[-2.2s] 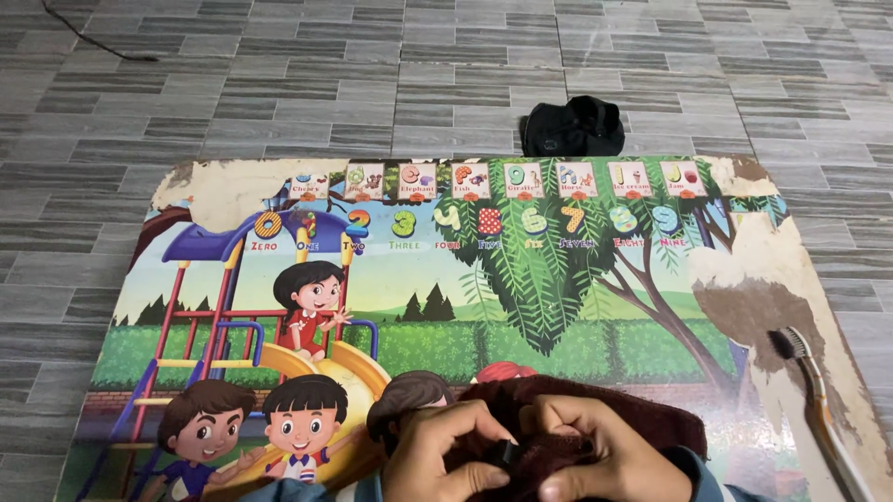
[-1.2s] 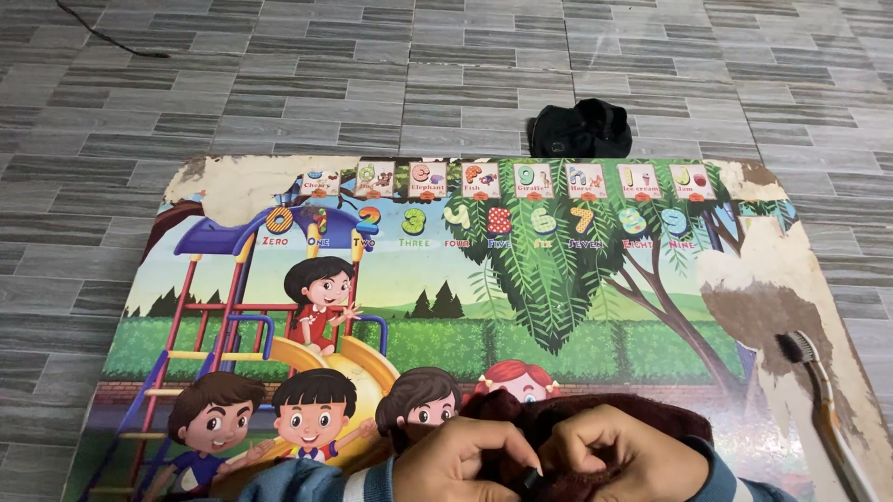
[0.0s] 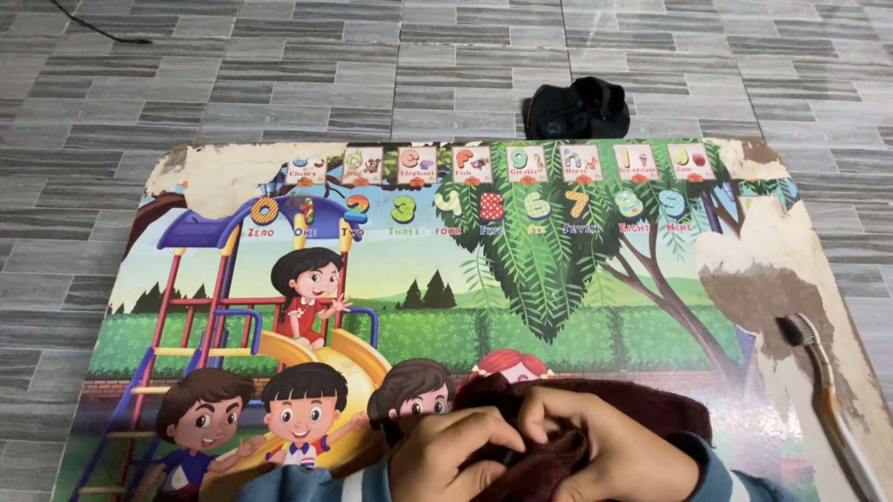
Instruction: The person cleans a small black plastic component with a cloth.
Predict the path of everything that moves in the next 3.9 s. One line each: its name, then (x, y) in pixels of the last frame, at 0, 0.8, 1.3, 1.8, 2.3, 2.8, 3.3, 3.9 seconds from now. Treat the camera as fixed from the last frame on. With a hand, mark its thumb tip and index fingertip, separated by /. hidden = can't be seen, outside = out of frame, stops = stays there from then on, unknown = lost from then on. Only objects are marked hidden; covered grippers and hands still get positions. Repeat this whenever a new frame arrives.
small black plastic component: (512, 456) (514, 468) (518, 483) (497, 428) (492, 417) (505, 420) (515, 446) (510, 450)
left hand: (512, 476)/(515, 451) (509, 486)/(514, 459) (509, 497)/(519, 469) (497, 436)/(500, 418) (494, 433)/(484, 411) (501, 437)/(495, 415) (511, 463)/(501, 433) (499, 450)/(497, 422)
right hand: outside/(549, 448) (549, 498)/(555, 455) outside/(554, 460) (552, 487)/(557, 431) (529, 469)/(551, 426) (544, 470)/(557, 431) (554, 487)/(560, 441) (550, 495)/(541, 432)

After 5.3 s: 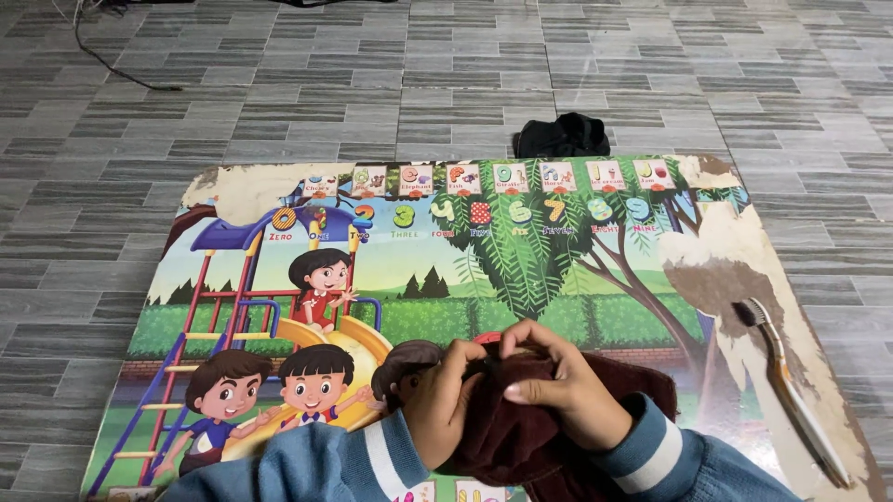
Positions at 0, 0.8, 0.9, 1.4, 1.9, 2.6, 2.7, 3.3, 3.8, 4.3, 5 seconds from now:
small black plastic component: (481, 367) (479, 367) (477, 367) (480, 380) (480, 364) (483, 384) (483, 380) (479, 390) (490, 394) (500, 425) (490, 434)
maroon cloth: (537, 418) (536, 418) (533, 417) (538, 411) (539, 407) (540, 414) (539, 415) (539, 416) (544, 419) (559, 410) (556, 413)
left hand: (476, 382)/(483, 358) (480, 382)/(482, 364) (479, 384)/(480, 365) (470, 402)/(484, 366) (459, 366)/(475, 341) (488, 402)/(475, 379) (486, 398)/(481, 368) (481, 411)/(485, 377) (484, 428)/(491, 397) (501, 441)/(489, 395) (477, 420)/(497, 419)
right hand: (508, 398)/(506, 359) (515, 383)/(513, 359) (515, 380)/(509, 361) (511, 396)/(512, 374) (520, 426)/(568, 407) (509, 410)/(558, 402) (510, 418)/(547, 399) (513, 411)/(523, 378) (510, 418)/(527, 387) (521, 468)/(497, 379) (516, 444)/(502, 391)

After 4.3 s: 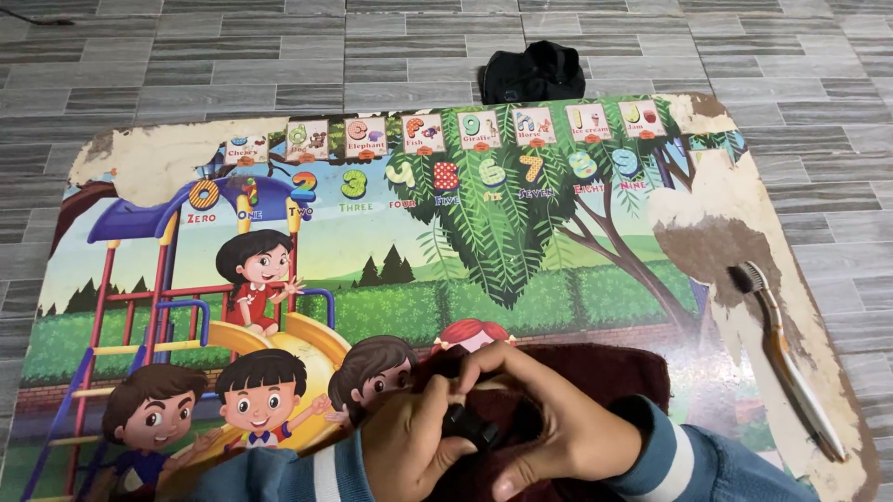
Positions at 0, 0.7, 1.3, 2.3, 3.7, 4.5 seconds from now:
small black plastic component: (472, 425) (462, 431) (449, 377) (478, 415) (444, 357) (491, 400)
maroon cloth: (537, 425) (534, 427) (522, 418) (531, 404) (539, 402) (538, 405)
left hand: (473, 445)/(458, 391) (446, 418)/(469, 411) (444, 402)/(449, 361) (495, 467)/(465, 425) (427, 400)/(418, 367) (486, 453)/(471, 414)
right hand: (496, 498)/(466, 390) (489, 468)/(471, 402) (476, 450)/(475, 381) (511, 436)/(482, 368) (577, 410)/(606, 393) (516, 375)/(505, 338)

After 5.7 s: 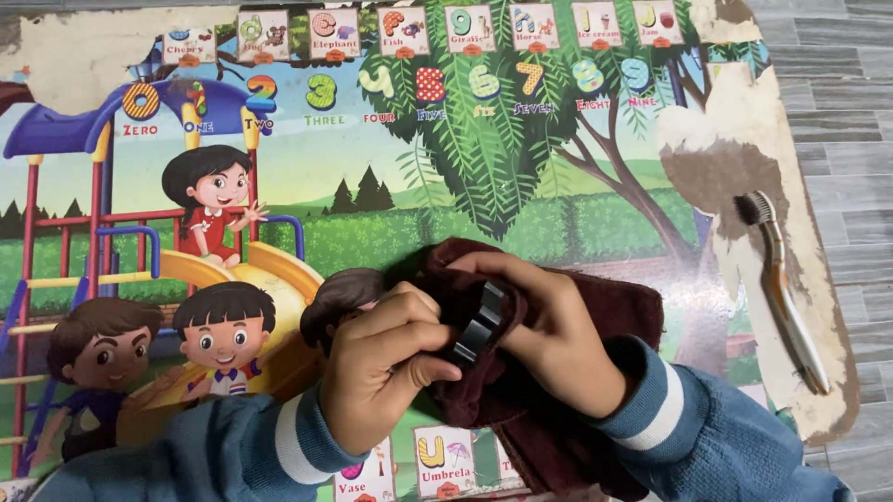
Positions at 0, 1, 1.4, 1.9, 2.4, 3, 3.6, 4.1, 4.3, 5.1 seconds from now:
left hand: (467, 370)/(449, 354) (465, 359)/(452, 341) (465, 371)/(450, 362) (478, 382)/(454, 355) (450, 362)/(460, 351) (462, 373)/(451, 351) (469, 376)/(449, 346) (467, 398)/(455, 355) (474, 385)/(454, 342) (468, 374)/(448, 354)
right hand: (485, 336)/(460, 270) (506, 310)/(518, 313) (485, 336)/(508, 333) (500, 305)/(510, 284) (491, 330)/(499, 334) (479, 326)/(504, 295) (501, 301)/(507, 279) (494, 333)/(488, 310) (492, 315)/(507, 278) (483, 321)/(503, 286)

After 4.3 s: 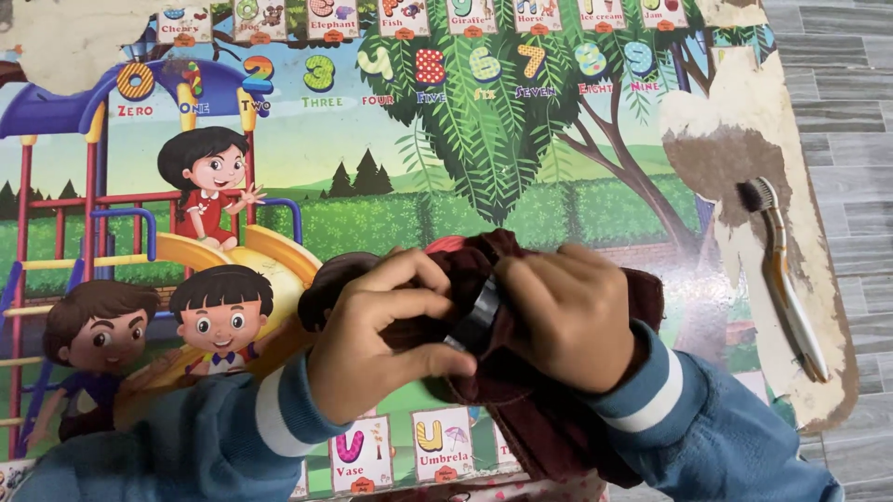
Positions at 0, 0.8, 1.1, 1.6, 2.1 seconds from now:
left hand: (471, 375)/(451, 332) (464, 364)/(444, 344) (454, 358)/(445, 346) (463, 360)/(439, 355) (466, 392)/(419, 356)
right hand: (489, 305)/(504, 267) (480, 311)/(501, 276) (485, 323)/(486, 296) (485, 331)/(500, 274) (492, 328)/(492, 268)

